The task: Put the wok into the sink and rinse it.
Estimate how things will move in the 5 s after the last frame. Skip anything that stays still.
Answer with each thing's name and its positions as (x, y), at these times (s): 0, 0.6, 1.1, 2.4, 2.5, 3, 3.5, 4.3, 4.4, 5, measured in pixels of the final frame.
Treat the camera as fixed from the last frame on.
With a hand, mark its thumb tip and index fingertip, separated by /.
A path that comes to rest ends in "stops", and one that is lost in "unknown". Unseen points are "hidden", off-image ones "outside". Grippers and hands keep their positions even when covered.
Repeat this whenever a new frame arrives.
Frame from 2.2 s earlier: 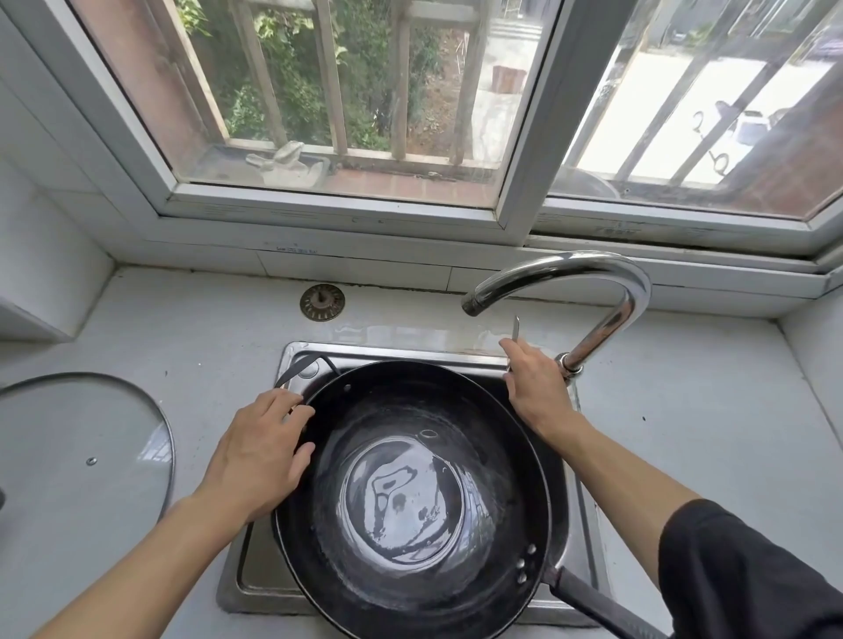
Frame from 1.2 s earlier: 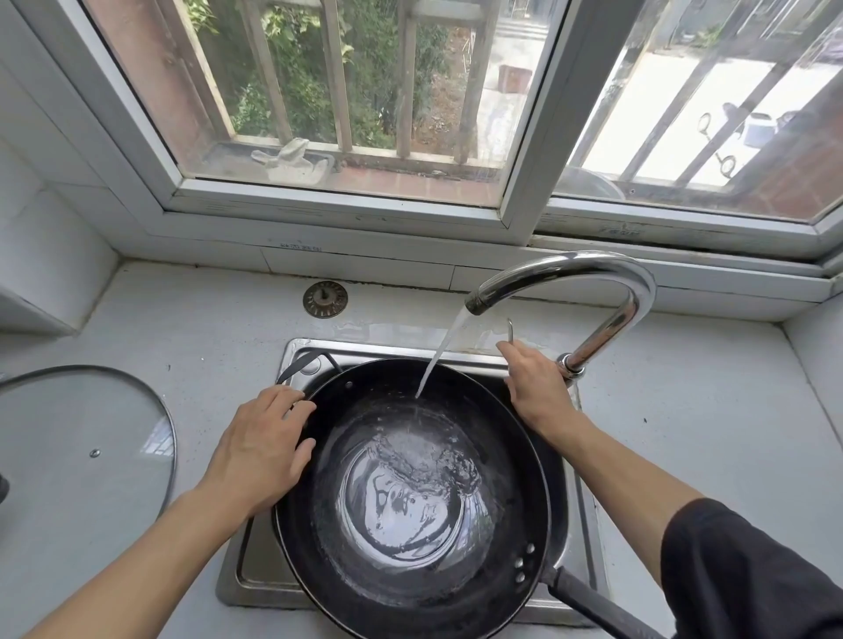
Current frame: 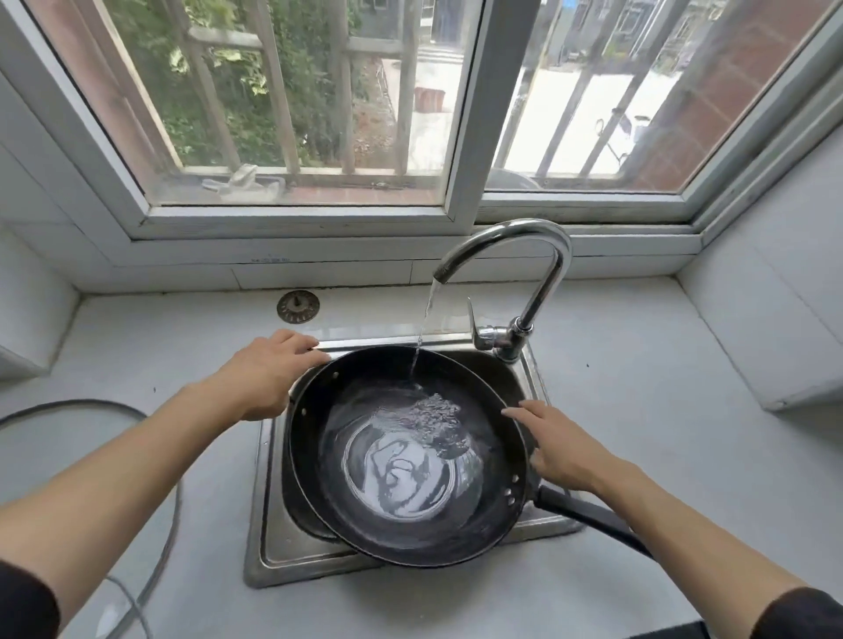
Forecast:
black wok with long handle: (408, 455) (406, 455) (406, 456) (445, 419) (453, 416) (480, 419) (500, 420) (497, 415) (492, 410) (450, 368)
left hand: (279, 379)/(330, 353) (285, 403)/(342, 370) (281, 415)/(348, 368) (313, 439)/(342, 362) (318, 435)/(349, 358) (346, 434)/(377, 360) (390, 425)/(407, 352) (392, 404)/(405, 346) (382, 399)/(397, 341) (343, 363)/(345, 304)
right hand: (538, 452)/(505, 407) (551, 507)/(518, 459) (554, 496)/(518, 452) (629, 427)/(570, 385) (638, 419)/(579, 381) (684, 433)/(611, 385) (707, 434)/(628, 387) (708, 489)/(633, 421) (699, 485)/(628, 417) (623, 435)/(575, 383)

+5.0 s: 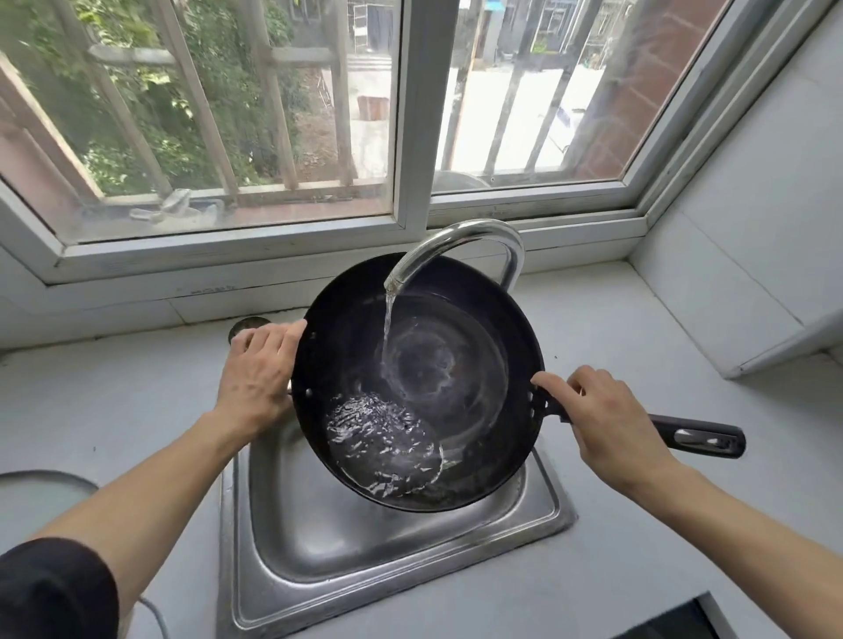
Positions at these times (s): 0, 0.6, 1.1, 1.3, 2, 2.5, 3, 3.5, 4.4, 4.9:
black wok with long handle: (418, 382) (373, 360) (322, 356) (314, 349) (273, 368) (265, 395) (243, 370) (261, 371) (307, 487) (357, 482)
left hand: (304, 391)/(299, 328) (229, 388)/(242, 312) (147, 401)/(172, 315) (136, 391)/(159, 308) (53, 401)/(118, 303) (26, 443)/(99, 331) outside/(59, 315) (29, 424)/(95, 314) (116, 537)/(168, 418) (184, 534)/(230, 436)
right hand: (597, 427)/(543, 381) (547, 406)/(498, 367) (481, 388)/(448, 357) (474, 383)/(440, 349) (446, 394)/(411, 359) (441, 395)/(403, 359) (416, 375)/(383, 342) (431, 378)/(397, 343) (467, 442)/(430, 402) (506, 428)/(476, 391)

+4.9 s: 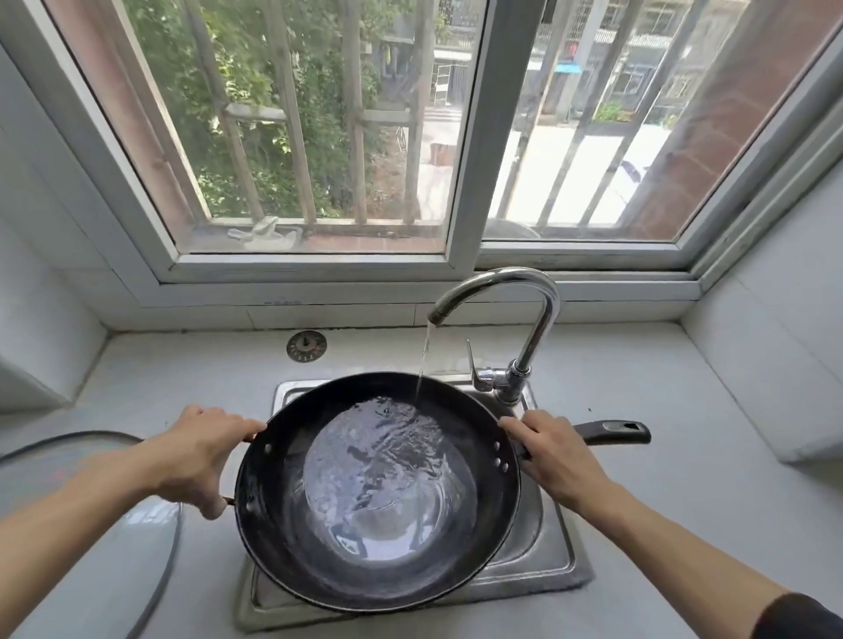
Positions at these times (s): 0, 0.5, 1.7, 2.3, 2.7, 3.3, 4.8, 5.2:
black wok with long handle: (378, 491) (399, 492) (448, 483) (442, 482) (428, 505) (414, 509) (392, 470) (394, 439)
left hand: (229, 504)/(277, 428) (252, 510)/(301, 445) (317, 503)/(356, 439) (324, 499)/(352, 430) (293, 513)/(332, 446) (257, 521)/(303, 463) (236, 453)/(243, 424) (254, 423)/(248, 431)
right hand: (527, 468)/(501, 426) (554, 463)/(527, 430) (618, 442)/(585, 420) (618, 449)/(584, 427) (600, 475)/(567, 445) (575, 486)/(544, 451) (536, 442)/(522, 423) (537, 445)/(533, 420)

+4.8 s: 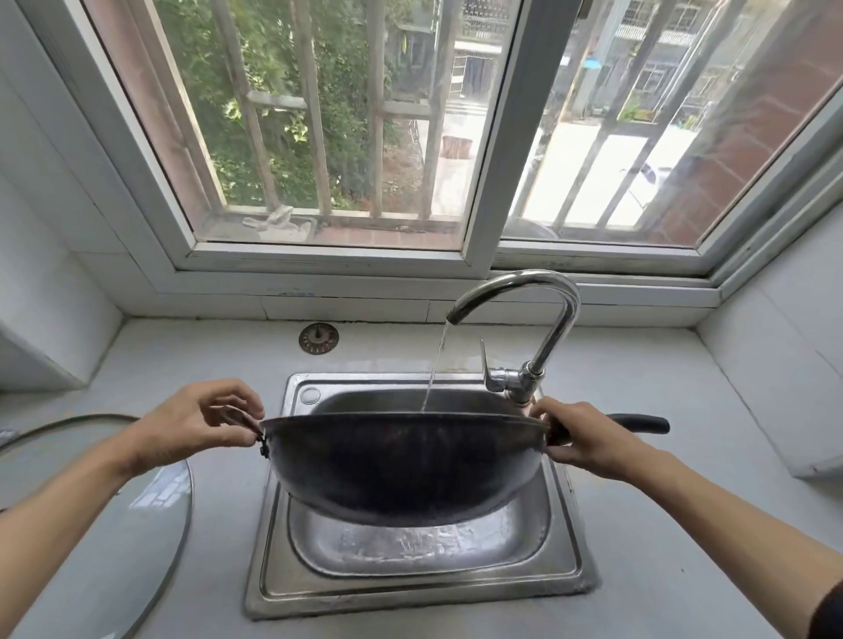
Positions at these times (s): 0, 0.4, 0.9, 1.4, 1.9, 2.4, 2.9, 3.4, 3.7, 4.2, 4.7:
black wok with long handle: (404, 468) (407, 437) (410, 450) (409, 442) (402, 435) (407, 427) (412, 429) (416, 428) (420, 430) (448, 436) (468, 437)
left hand: (252, 445)/(258, 416) (268, 414)/(262, 422) (283, 425)/(277, 438) (285, 418)/(271, 439) (284, 406)/(268, 430) (298, 458)/(273, 389) (282, 460)/(287, 391) (292, 458)/(292, 387) (293, 461)/(299, 390) (317, 439)/(329, 382) (333, 429)/(355, 373)
right hand: (548, 447)/(536, 427) (550, 450)/(547, 424) (547, 467)/(542, 439) (533, 459)/(525, 425) (528, 453)/(511, 400) (533, 449)/(516, 396) (537, 452)/(520, 397) (535, 451)/(524, 391) (536, 458)/(529, 394) (561, 479)/(559, 414) (579, 494)/(581, 427)

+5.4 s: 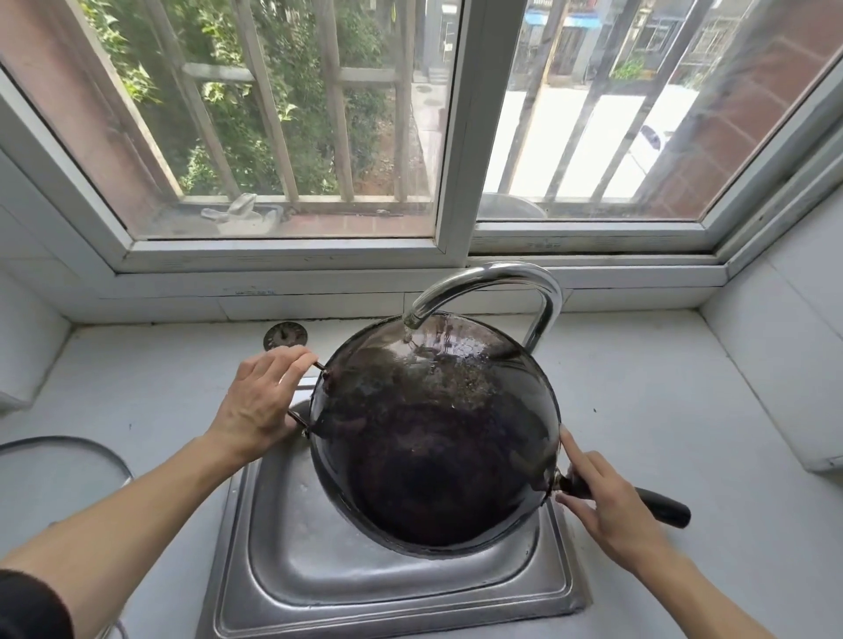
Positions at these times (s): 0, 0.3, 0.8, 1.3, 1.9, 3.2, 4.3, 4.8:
black wok with long handle: (435, 433) (404, 428) (352, 428) (347, 428) (371, 436) (365, 558) (376, 522) (375, 523)
left hand: (300, 422)/(311, 363) (273, 433)/(272, 374) (205, 474)/(209, 402) (200, 473)/(200, 407) (216, 483)/(227, 408) (176, 542)/(157, 539) (209, 559)/(217, 524) (220, 535)/(270, 434)
right hand: (556, 500)/(562, 427) (531, 475)/(531, 402) (488, 442)/(474, 377) (487, 438)/(468, 373) (509, 452)/(497, 385) (550, 500)/(541, 483) (526, 512)/(523, 490) (531, 507)/(506, 474)

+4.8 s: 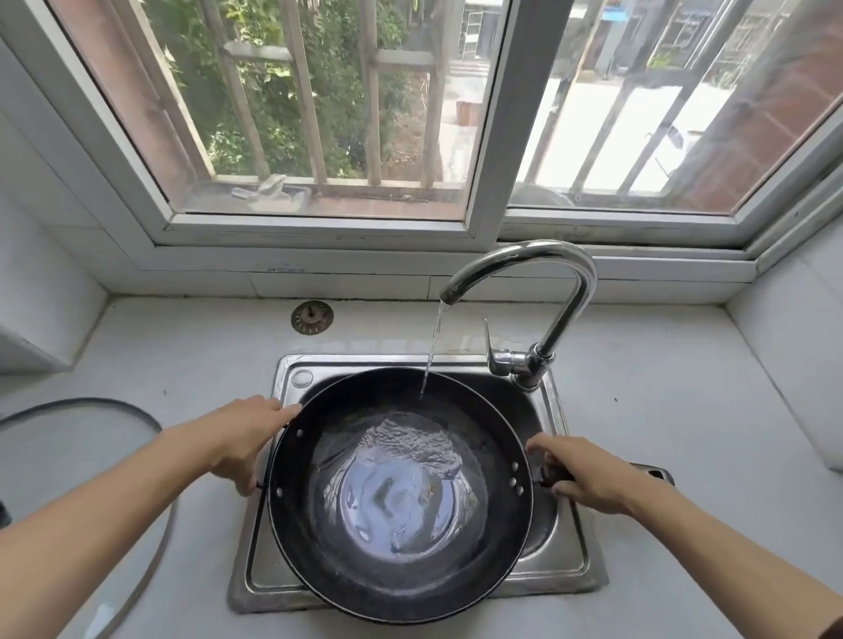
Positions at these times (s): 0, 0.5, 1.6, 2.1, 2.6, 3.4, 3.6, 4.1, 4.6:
black wok with long handle: (400, 494) (401, 440) (424, 407) (450, 396) (473, 394) (391, 389) (376, 388) (358, 382) (360, 391)
left hand: (254, 495)/(299, 405) (225, 486)/(262, 390) (281, 407)/(294, 361) (303, 368)/(328, 336) (328, 348)/(354, 324) (257, 409)/(251, 360) (243, 418)/(231, 370) (242, 431)/(209, 392) (241, 440)/(210, 399)
right hand: (552, 488)/(529, 454) (564, 471)/(537, 401) (562, 482)/(545, 432) (572, 482)/(564, 454) (594, 495)/(586, 465) (552, 441)/(529, 415) (541, 428)/(518, 403) (522, 387)/(509, 372) (526, 398)/(513, 383)

